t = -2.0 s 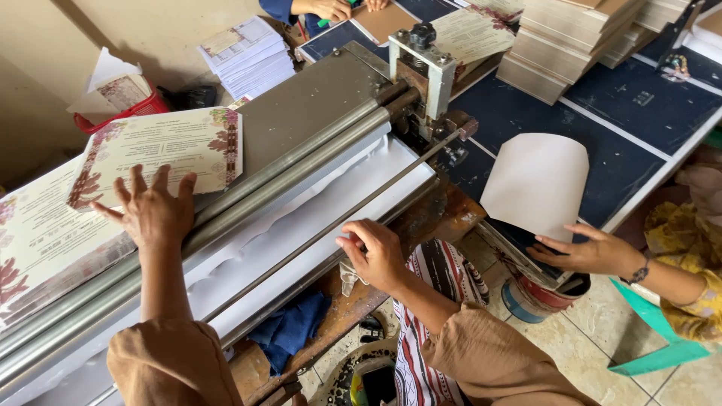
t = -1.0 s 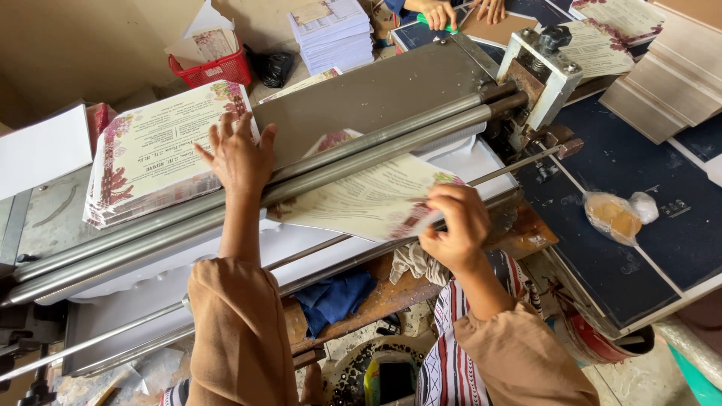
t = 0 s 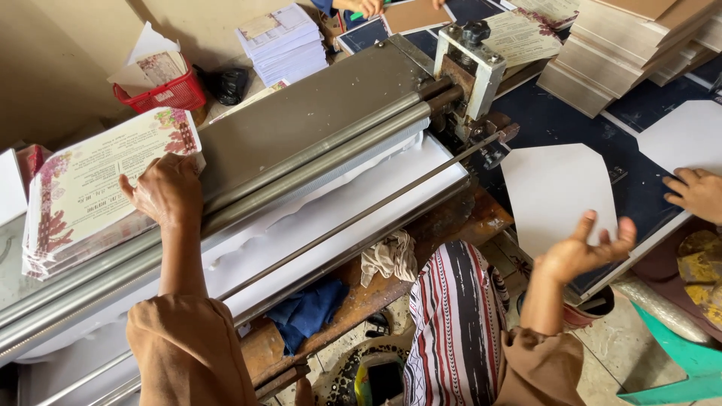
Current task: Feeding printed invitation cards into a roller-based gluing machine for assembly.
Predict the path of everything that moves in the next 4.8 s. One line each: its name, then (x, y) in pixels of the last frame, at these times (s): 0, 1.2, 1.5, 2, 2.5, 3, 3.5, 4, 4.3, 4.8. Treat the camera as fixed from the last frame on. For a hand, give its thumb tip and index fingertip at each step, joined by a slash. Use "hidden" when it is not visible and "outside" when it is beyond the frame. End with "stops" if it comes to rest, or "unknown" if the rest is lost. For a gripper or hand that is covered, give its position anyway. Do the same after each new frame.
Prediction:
floral printed invitation card: (111, 178) (212, 119) (219, 126) (212, 127) (211, 128) (210, 128) (209, 128) (276, 137) (317, 187) (554, 123)
left hand: (184, 160)/(188, 171) (256, 148)/(252, 130) (279, 145)/(259, 138) (261, 147)/(244, 144) (254, 148)/(241, 147) (254, 151)/(241, 146) (247, 150)/(227, 141) (267, 155)/(270, 163) (256, 157)/(241, 145) (206, 174)/(168, 154)
right hand: (594, 216)/(622, 220) (378, 226)/(387, 207) (381, 223)/(387, 210) (379, 224)/(383, 215) (376, 226)/(381, 217) (376, 227)/(381, 219) (356, 209)/(365, 199) (340, 193)/(338, 180) (376, 203)/(368, 202) (551, 202)/(567, 211)

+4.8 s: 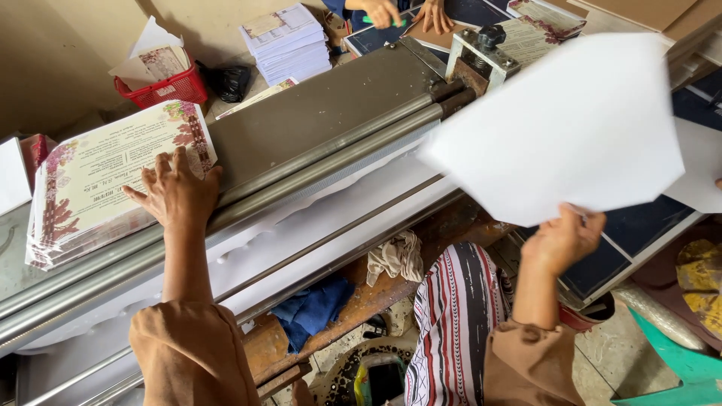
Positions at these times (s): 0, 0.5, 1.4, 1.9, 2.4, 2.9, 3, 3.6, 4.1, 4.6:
floral printed invitation card: (564, 130) (571, 207) stops
floral printed invitation card: (118, 171) (123, 173) (251, 125) (253, 124) (245, 120) (246, 123) (245, 122) (245, 118) (252, 118) (252, 118)
left hand: (217, 169)/(179, 148) (208, 154)/(186, 155) (304, 150)/(281, 144) (287, 148)/(265, 139) (271, 151)/(249, 143) (272, 155)/(248, 144) (270, 155)/(248, 144) (262, 153)/(236, 140) (256, 150)/(231, 139) (252, 151)/(225, 140)
right hand: (559, 207)/(574, 216) (610, 241)/(635, 264) (364, 195)/(381, 168) (372, 178)/(386, 153) (384, 258)/(420, 260) (384, 268)/(388, 279) (385, 269)/(390, 281) (360, 301)/(387, 288) (364, 319)/(385, 294) (364, 318)/(382, 290)

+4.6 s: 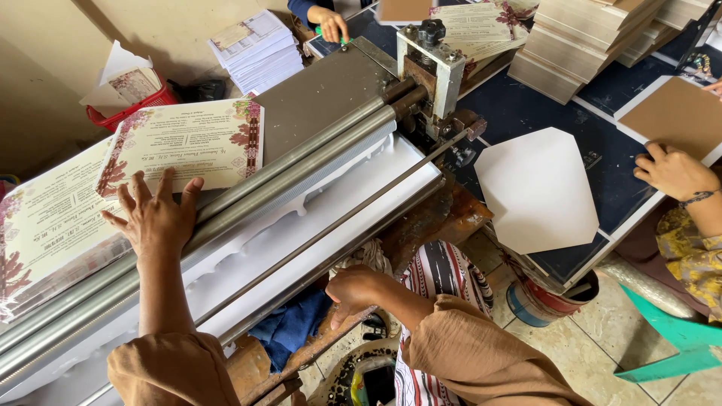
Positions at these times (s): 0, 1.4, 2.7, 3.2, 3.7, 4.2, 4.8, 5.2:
floral printed invitation card: (183, 147) (180, 147) (253, 189) (377, 176) (543, 197) stops
floral printed invitation card: (56, 223) (56, 223) (56, 223) (56, 223) (56, 223) (67, 218) (101, 192) (172, 155)
left hand: (195, 178)/(171, 168) (196, 179)/(170, 169) (210, 176)/(205, 169) (163, 198)/(126, 186) (149, 185)/(139, 195) (138, 200)/(135, 207) (161, 181)/(157, 173) (235, 165)/(232, 150)
right hand: (336, 331)/(350, 300) (337, 331)/(346, 303) (325, 208)/(314, 207) (456, 186)/(469, 191) (569, 227)/(576, 240) (547, 242)/(558, 245) (510, 193)/(518, 193) (368, 287)/(391, 269)

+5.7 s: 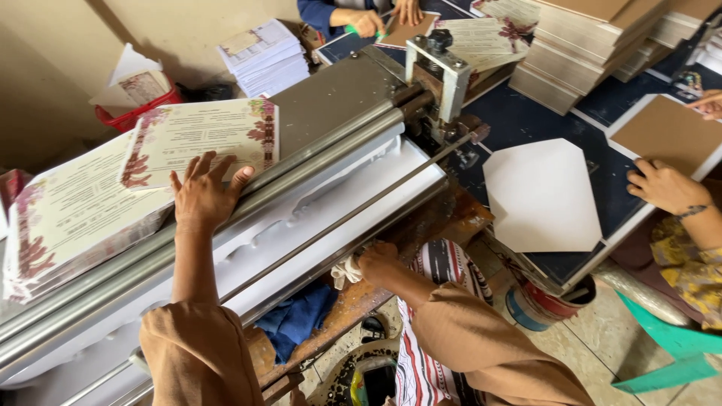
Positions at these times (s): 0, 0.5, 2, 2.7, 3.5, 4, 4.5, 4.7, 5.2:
floral printed invitation card: (201, 143) (196, 143) (287, 205) (542, 192) stops
floral printed invitation card: (79, 209) (79, 209) (79, 209) (94, 190) (103, 194) (256, 133) (246, 139) (216, 136) (195, 142)
left hand: (251, 166)/(235, 158) (232, 170)/(212, 160) (199, 183)/(167, 167) (173, 180)/(163, 177) (146, 202)/(146, 187) (245, 190)/(257, 162) (285, 169)/(268, 154) (259, 159)/(243, 158) (239, 154)/(221, 155)
right hand: (362, 265)/(368, 272) (374, 265)/(376, 263) (374, 192)/(370, 195) (572, 240)/(575, 239) (374, 176)/(390, 154) (361, 192)/(376, 173) (357, 196)/(369, 177) (355, 197)/(367, 178) (351, 200)/(359, 185)

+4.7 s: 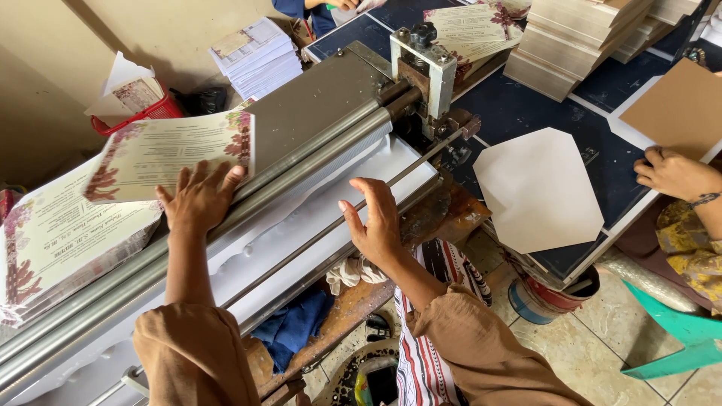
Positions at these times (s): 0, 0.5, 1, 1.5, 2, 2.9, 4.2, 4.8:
floral printed invitation card: (171, 156) (151, 165) (145, 167) (146, 167) (150, 165) (280, 235) (534, 184) (535, 184)
floral printed invitation card: (65, 235) (65, 235) (65, 235) (65, 235) (65, 235) (65, 235) (106, 202) (229, 164)
left hand: (242, 167)/(228, 165) (220, 163)/(205, 164) (211, 170)/(197, 164) (203, 173)/(185, 165) (201, 176)/(182, 167) (165, 185)/(143, 177) (161, 199)/(142, 174) (295, 195)/(285, 157)
right hand: (340, 202)/(350, 181) (336, 205)/(343, 188) (336, 205)/(341, 197) (336, 206)/(341, 198) (330, 208)/(335, 198) (354, 226)/(347, 230) (588, 223)/(608, 240) (364, 216)/(382, 192)

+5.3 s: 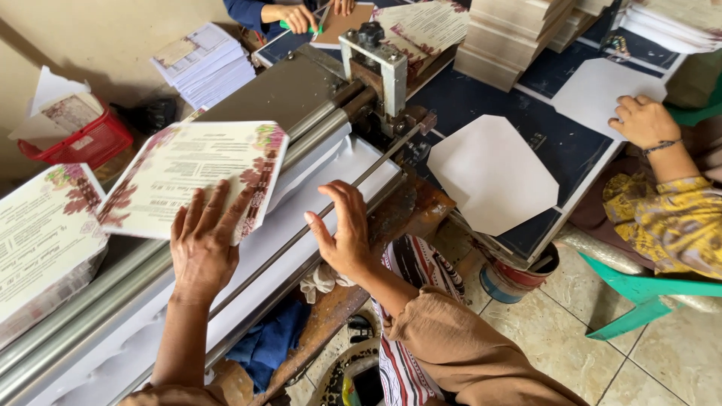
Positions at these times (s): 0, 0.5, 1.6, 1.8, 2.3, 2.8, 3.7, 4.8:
floral printed invitation card: (194, 180) (51, 178) (94, 196) (90, 201) (87, 202) (87, 204) (69, 210) (169, 243)
left hand: (234, 229)/(252, 191) (38, 196)/(6, 184) (158, 211)/(124, 184) (153, 218)/(118, 192) (144, 226)/(109, 202) (145, 227)/(117, 208) (146, 228)/(125, 210) (142, 215)/(154, 196)
right hand: (308, 211)/(319, 187) (306, 206)/(316, 184) (294, 209)/(299, 197) (294, 212)/(299, 202) (298, 212)/(301, 203) (296, 214)/(300, 205) (293, 218)/(296, 209) (288, 227)/(280, 231)

